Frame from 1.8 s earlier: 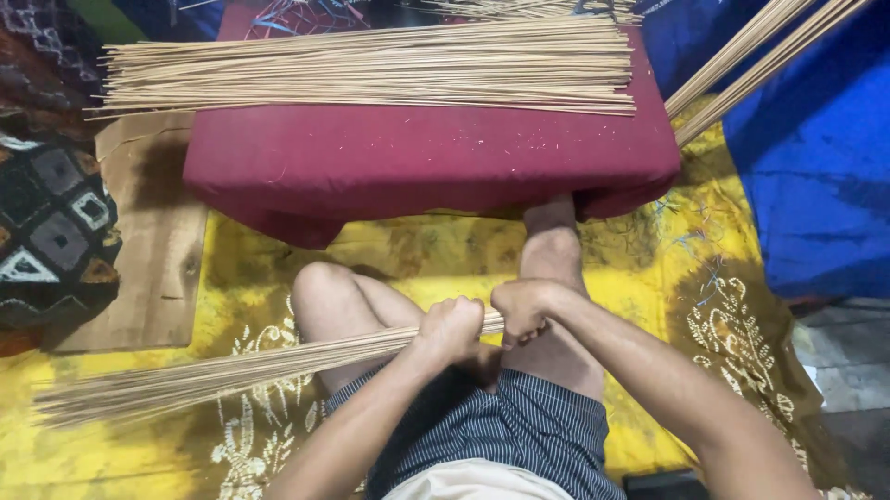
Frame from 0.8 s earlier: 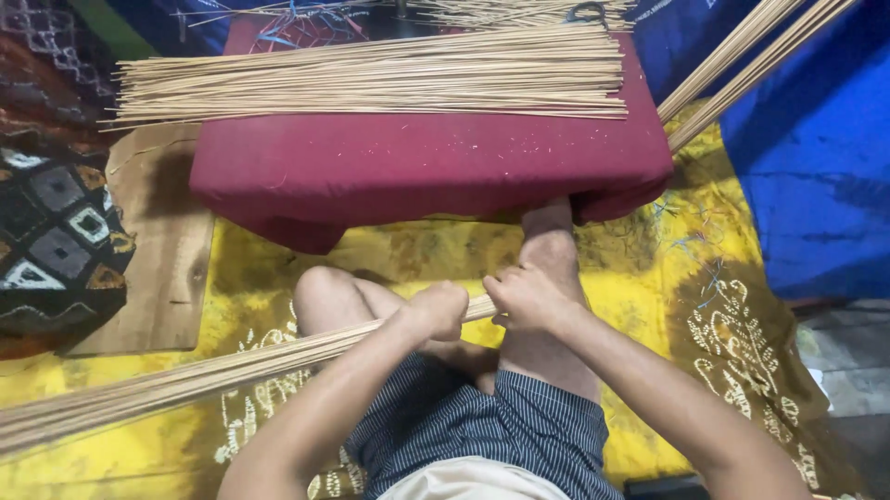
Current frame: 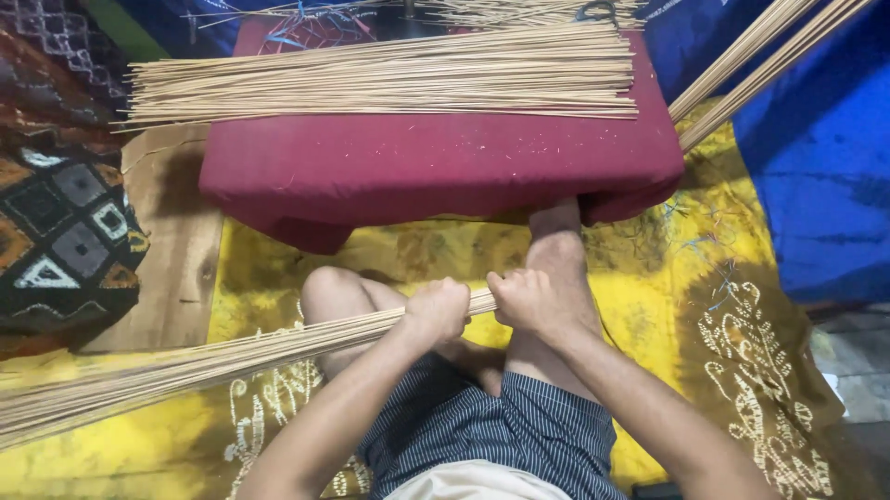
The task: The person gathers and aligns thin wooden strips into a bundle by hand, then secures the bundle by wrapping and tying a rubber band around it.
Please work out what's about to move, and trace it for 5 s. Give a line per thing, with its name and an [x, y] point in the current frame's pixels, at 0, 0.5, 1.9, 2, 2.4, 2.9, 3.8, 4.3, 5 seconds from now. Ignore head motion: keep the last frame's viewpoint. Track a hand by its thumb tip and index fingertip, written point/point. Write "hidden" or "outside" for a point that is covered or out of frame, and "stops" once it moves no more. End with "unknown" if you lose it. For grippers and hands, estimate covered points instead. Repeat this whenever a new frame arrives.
bundle of thin wooden sticks: [250, 356] [262, 377] [262, 356] [261, 356] [261, 367] [261, 372] [269, 363] [270, 357] [291, 353]
left hand: [464, 321]/[451, 310] [458, 334]/[448, 319] [450, 339]/[448, 327] [448, 331]/[449, 320] [474, 338]/[454, 308] [454, 329]/[451, 321] [459, 335]/[450, 322] [450, 334]/[439, 318] [458, 339]/[455, 329]
right hand: [505, 301]/[503, 288] [564, 224]/[538, 222] [502, 351]/[510, 340] [500, 347]/[503, 332] [505, 310]/[507, 304] [495, 319]/[494, 290] [521, 231]/[484, 240] [569, 211]/[517, 211] [531, 226]/[483, 237]

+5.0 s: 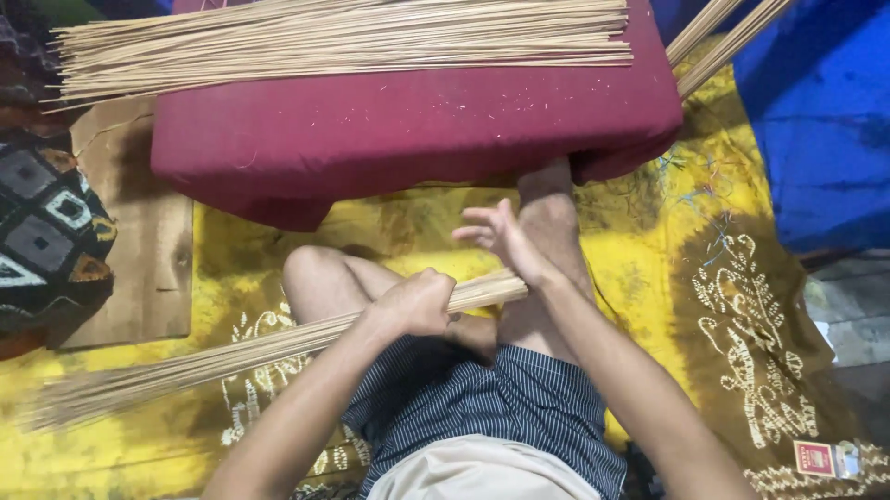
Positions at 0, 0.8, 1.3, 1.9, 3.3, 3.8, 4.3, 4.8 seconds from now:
bundle of thin wooden sticks: [271, 347] [240, 335] [238, 335] [249, 358] [238, 346] [251, 339] [252, 346] [241, 346]
left hand: [444, 320]/[442, 309] [435, 305]/[434, 294] [467, 316]/[437, 292] [431, 299]/[428, 288] [465, 321]/[428, 322] [437, 300]/[435, 290] [439, 309]/[436, 302] [432, 305]/[433, 299]
right hand: [514, 198]/[465, 211] [493, 326]/[493, 308] [491, 279]/[487, 265] [560, 174]/[531, 170] [495, 284]/[495, 273] [493, 277]/[484, 258] [512, 208]/[476, 216] [477, 305]/[477, 262]

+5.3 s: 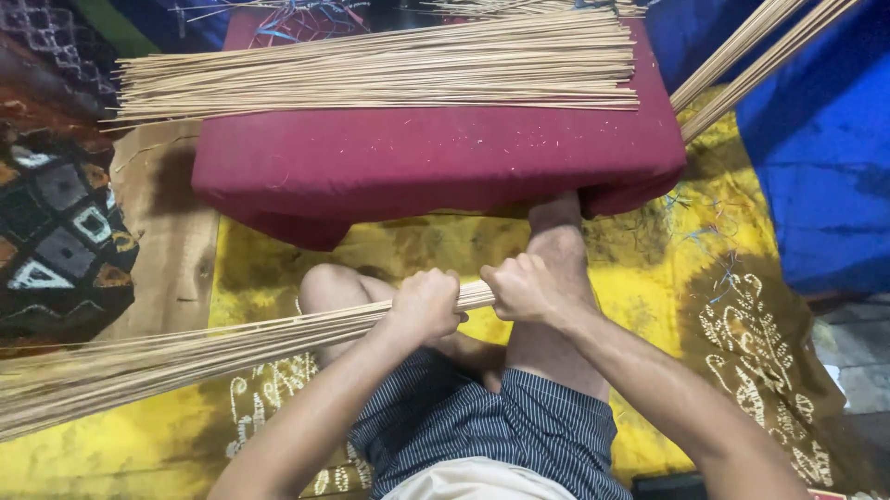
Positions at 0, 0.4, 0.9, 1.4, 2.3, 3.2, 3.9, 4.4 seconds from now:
bundle of thin wooden sticks: [257, 343] [256, 367] [266, 363] [256, 373] [229, 247] [226, 238] [232, 243] [233, 246]
pink plastic tie string: hidden hidden hidden hidden [318, 24] [318, 24] [318, 24] [327, 9]
left hand: [453, 320]/[442, 295] [451, 331]/[440, 313] [455, 327]/[447, 316] [422, 304]/[414, 293] [351, 125]/[330, 131] [338, 125]/[327, 131] [343, 128]/[333, 135] [345, 130]/[334, 136]
right hand: [499, 297]/[496, 283] [497, 299]/[492, 286] [524, 238]/[479, 258] [511, 206]/[499, 202] [409, 20]/[412, 19] [377, 6]/[370, 5] [368, 9]/outside outside

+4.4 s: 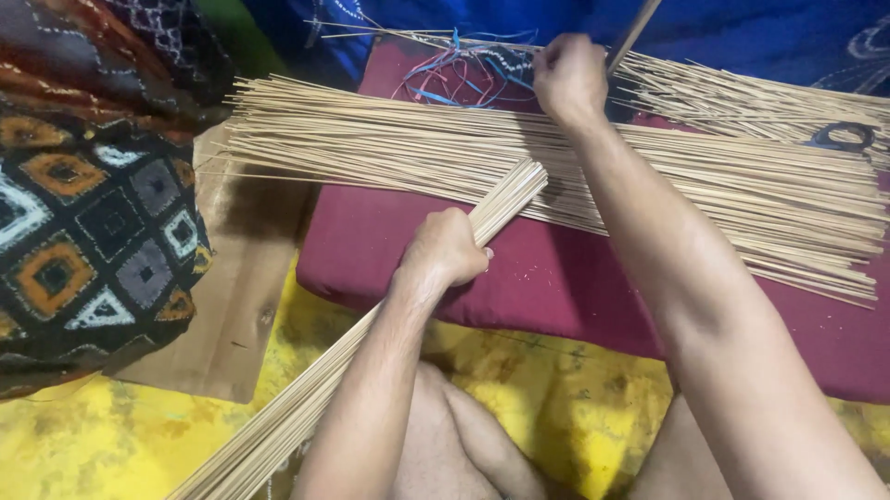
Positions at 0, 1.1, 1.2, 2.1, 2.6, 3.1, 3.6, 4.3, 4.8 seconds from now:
bundle of thin wooden sticks: [320, 381] [323, 380] [315, 381] [321, 380] [321, 374] [323, 369] [319, 377] [307, 392] [294, 406]
blue plastic tie string: [445, 90] [445, 90] [445, 90] [445, 90] [445, 90] [445, 90] [456, 96] [661, 64] [831, 363]
pink plastic tie string: [487, 75] [735, 51] [856, 83] [475, 46] stops
left hand: [481, 256]/[463, 254] [481, 261]/[463, 249] [477, 259]/[459, 250] [483, 263]/[458, 244] [480, 255]/[461, 250] [477, 253]/[463, 251] [478, 255]/[464, 251] [496, 262]/[480, 251] [518, 297]/[501, 276]
right hand: [545, 62]/[542, 66] [736, 127]/[746, 125] outside [569, 10]/[569, 9] [549, 83]/[573, 41] [487, 90]/[503, 58] [480, 107]/[475, 91] [698, 75]/[696, 66] [807, 400]/[790, 393]

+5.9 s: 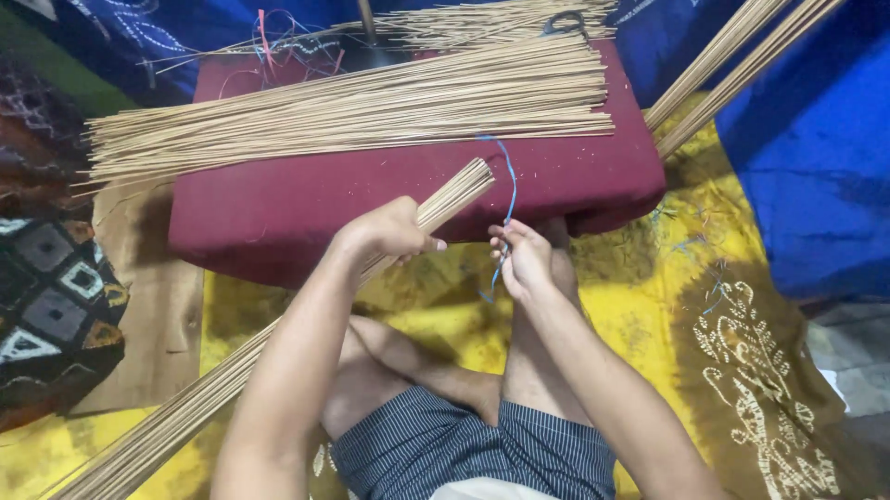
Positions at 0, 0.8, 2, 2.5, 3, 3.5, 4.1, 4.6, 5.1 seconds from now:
bundle of thin wooden sticks: [248, 361] [266, 354] [283, 331] [284, 331] [278, 334] [286, 301] [298, 296] [299, 262] [316, 262]
blue plastic tie string: [512, 199] [455, 208] [488, 254] [489, 253] [497, 251] [516, 255] [525, 277] [522, 233] [530, 222]
left hand: [435, 249]/[416, 252] [468, 268]/[459, 257] [482, 287]/[484, 267] [484, 290]/[484, 268] [477, 281]/[474, 260] [493, 304]/[486, 286] [503, 318]/[494, 294] [483, 264]/[486, 254] [509, 261]/[506, 238]
right hand: [508, 229]/[510, 221] [484, 269]/[467, 254] [505, 245]/[507, 246] [503, 266]/[510, 269] [537, 279]/[538, 273] [533, 257]/[532, 254] [520, 274]/[516, 277] [523, 256]/[526, 254] [545, 245]/[543, 242]

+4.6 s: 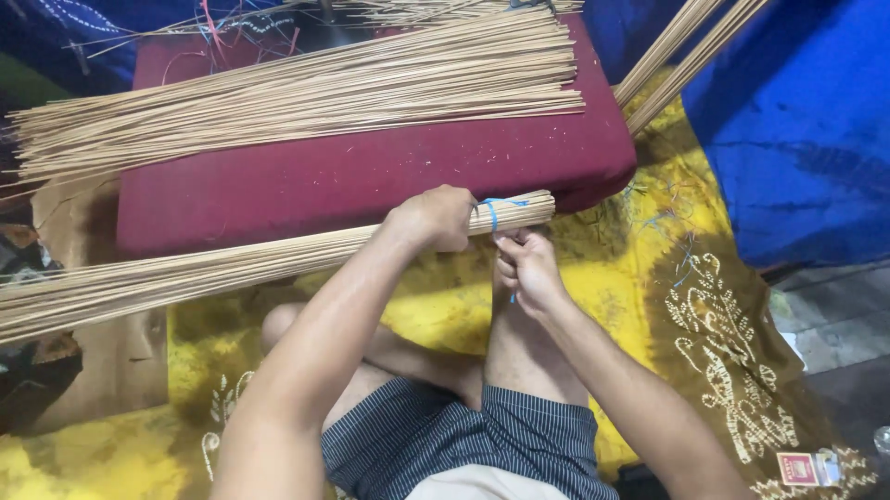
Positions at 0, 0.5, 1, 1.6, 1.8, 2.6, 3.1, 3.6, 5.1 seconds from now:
bundle of thin wooden sticks: [257, 261] [276, 261] [270, 308] [263, 265] [256, 215] [261, 182] [263, 184] [259, 181] [242, 193]
blue plastic tie string: [494, 217] [501, 205] [498, 258] [478, 170] [488, 149] [473, 159] [470, 146] [472, 137] [469, 135]
left hand: [455, 251]/[458, 240] [482, 247]/[477, 222] [474, 286]/[473, 262] [447, 194]/[448, 178] [456, 180]/[455, 153] [464, 155]/[444, 149] [459, 148]/[448, 150] [470, 135]/[462, 148] [469, 142]/[468, 136]
right hand: [496, 240]/[499, 238] [518, 227]/[516, 224] [494, 223]/[493, 224] [484, 188]/[492, 187] [491, 155]/[495, 152] [481, 150]/[482, 151] [478, 149]/[480, 150] [477, 148]/[478, 149] [475, 156]/[482, 151]

